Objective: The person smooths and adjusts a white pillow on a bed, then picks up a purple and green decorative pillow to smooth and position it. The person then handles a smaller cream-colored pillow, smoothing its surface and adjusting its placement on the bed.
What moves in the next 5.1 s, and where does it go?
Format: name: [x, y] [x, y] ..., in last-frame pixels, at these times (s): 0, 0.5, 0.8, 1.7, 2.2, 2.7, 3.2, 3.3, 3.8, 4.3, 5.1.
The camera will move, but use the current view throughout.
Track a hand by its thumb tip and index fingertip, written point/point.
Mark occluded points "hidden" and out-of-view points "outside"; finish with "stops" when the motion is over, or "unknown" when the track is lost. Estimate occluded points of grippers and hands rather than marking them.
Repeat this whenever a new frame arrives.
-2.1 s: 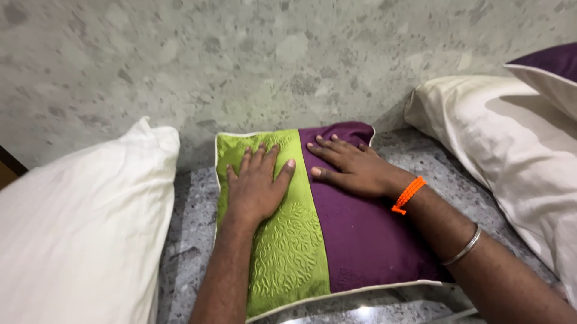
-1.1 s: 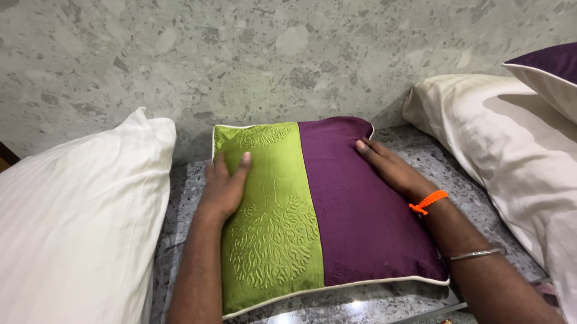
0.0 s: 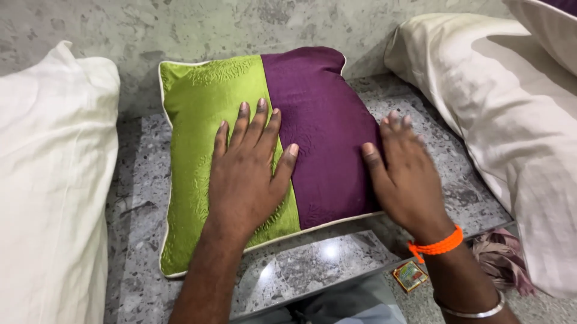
left hand: [293, 150]/[273, 112] [291, 152]/[272, 114] [292, 152]/[272, 114] [276, 154]/[265, 118] [258, 165]/[230, 129] [209, 171]/[170, 148] [274, 150]/[252, 112] [267, 156]/[247, 120] [225, 168]/[203, 133] [257, 148]/[227, 107] [207, 152]/[174, 129]
right hand: [363, 150]/[377, 117] [306, 170]/[305, 127] [337, 158]/[344, 117] [280, 155]/[266, 118] [282, 153]/[270, 121] [283, 153]/[271, 122] [284, 156]/[270, 121] stops

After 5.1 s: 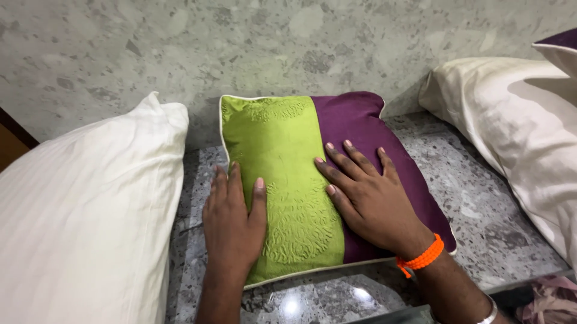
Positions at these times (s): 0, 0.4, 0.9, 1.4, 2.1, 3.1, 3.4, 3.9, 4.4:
left hand: [262, 182]/[234, 160] [301, 150]/[282, 120] [295, 172]/[270, 141] [285, 142]/[275, 119] [273, 124]/[257, 115] [306, 119]/[296, 94] [281, 124]/[275, 113] [266, 128]/[248, 110] [316, 166]/[294, 130]
right hand: [330, 190]/[318, 159] [329, 196]/[316, 167] [309, 169]/[300, 141] [288, 151]/[284, 126] [291, 148]/[288, 124] [294, 151]/[294, 124] [292, 149]/[288, 125] [294, 149]/[292, 124] [314, 145]/[297, 104]

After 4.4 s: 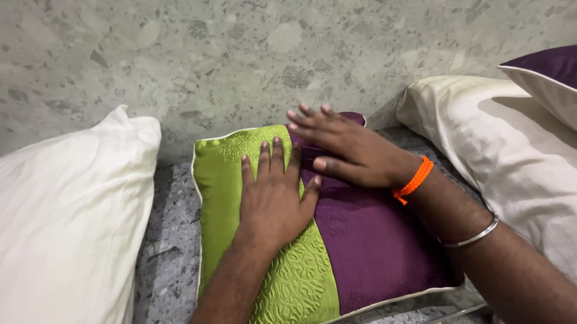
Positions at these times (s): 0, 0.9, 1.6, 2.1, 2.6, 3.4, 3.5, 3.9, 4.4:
green and purple cushion with cream back: [310, 221] [310, 221] [310, 221] [310, 221] [310, 221] [287, 142] [285, 114] [316, 124] [314, 211]
left hand: [315, 180]/[290, 143] [316, 180]/[290, 145] [316, 178]/[290, 144] [316, 178]/[290, 144] [294, 167]/[268, 140] [216, 126]/[173, 94] [220, 118]/[165, 77] [237, 170]/[203, 135] [206, 235]/[204, 197]
right hand: [315, 160]/[294, 118] [355, 111]/[349, 95] [319, 154]/[298, 132] [343, 129]/[332, 118] [381, 113]/[383, 123] [398, 90]/[379, 88] [424, 66]/[384, 64] [492, 96]/[414, 71] [501, 166]/[392, 151]

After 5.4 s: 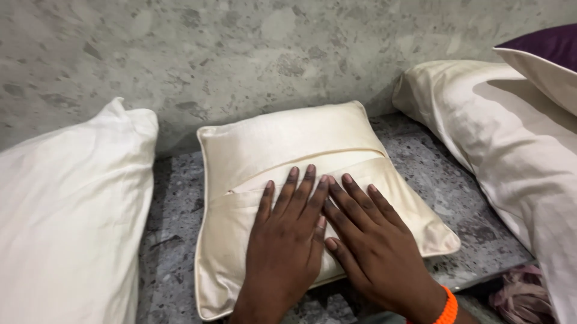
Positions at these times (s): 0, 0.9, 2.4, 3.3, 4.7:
left hand: [320, 219]/[322, 178] [325, 217]/[324, 179] [363, 243]/[353, 191] [223, 231]/[182, 204] [208, 231]/[207, 219]
right hand: [329, 240]/[326, 195] [438, 209]/[437, 166] [333, 225]/[317, 180] [326, 226]/[316, 185] [313, 210]/[311, 169]

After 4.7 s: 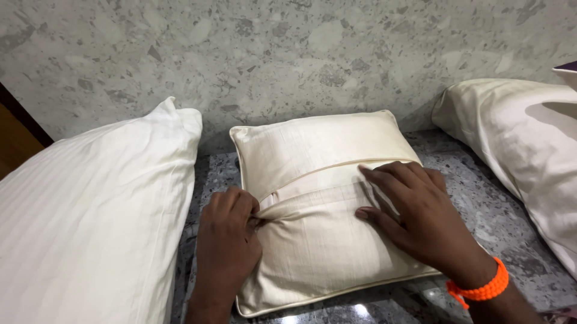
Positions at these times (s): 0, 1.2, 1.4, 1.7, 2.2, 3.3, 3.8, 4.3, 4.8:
green and purple cushion with cream back: [338, 207] [344, 202] [346, 203] [343, 200] [344, 199] [333, 199] [333, 199] [332, 194] [337, 195]
left hand: [253, 224]/[254, 212] [255, 227]/[256, 218] [253, 226]/[256, 216] [252, 224]/[256, 212] [252, 223]/[257, 211] [364, 168]/[386, 151] [380, 168]/[386, 162] [384, 171]/[386, 171] [384, 151]/[388, 143]
right hand: [362, 215]/[363, 175] [437, 192]/[422, 170] [432, 190]/[425, 169] [429, 189]/[427, 171] [429, 188]/[428, 170] [376, 220]/[379, 172] [399, 194]/[396, 175] [399, 201]/[403, 189] [402, 203]/[414, 199]

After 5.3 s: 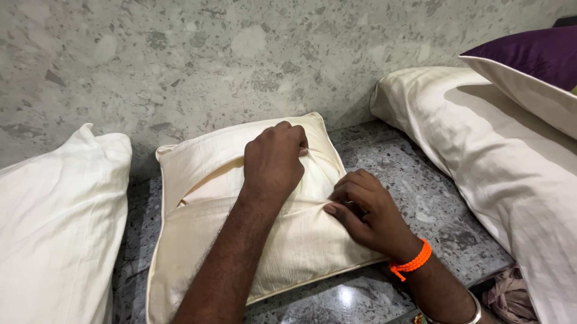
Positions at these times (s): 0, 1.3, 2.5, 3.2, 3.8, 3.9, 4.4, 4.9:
green and purple cushion with cream back: [257, 214] [259, 214] [258, 214] [254, 216] [250, 213] [251, 214] [244, 211] [239, 205]
left hand: [301, 149]/[298, 149] [316, 177]/[312, 169] [293, 148]/[295, 146] [308, 187]/[331, 177] [325, 177]/[328, 170] [322, 170]/[326, 163] [303, 143]/[311, 141] [288, 131]/[290, 123]
right hand: [326, 209]/[336, 206] [329, 207]/[340, 199] [323, 220]/[338, 195] [326, 215]/[335, 188] [327, 216]/[336, 196] [328, 214]/[336, 193] [320, 233]/[327, 193] [325, 219]/[331, 212]

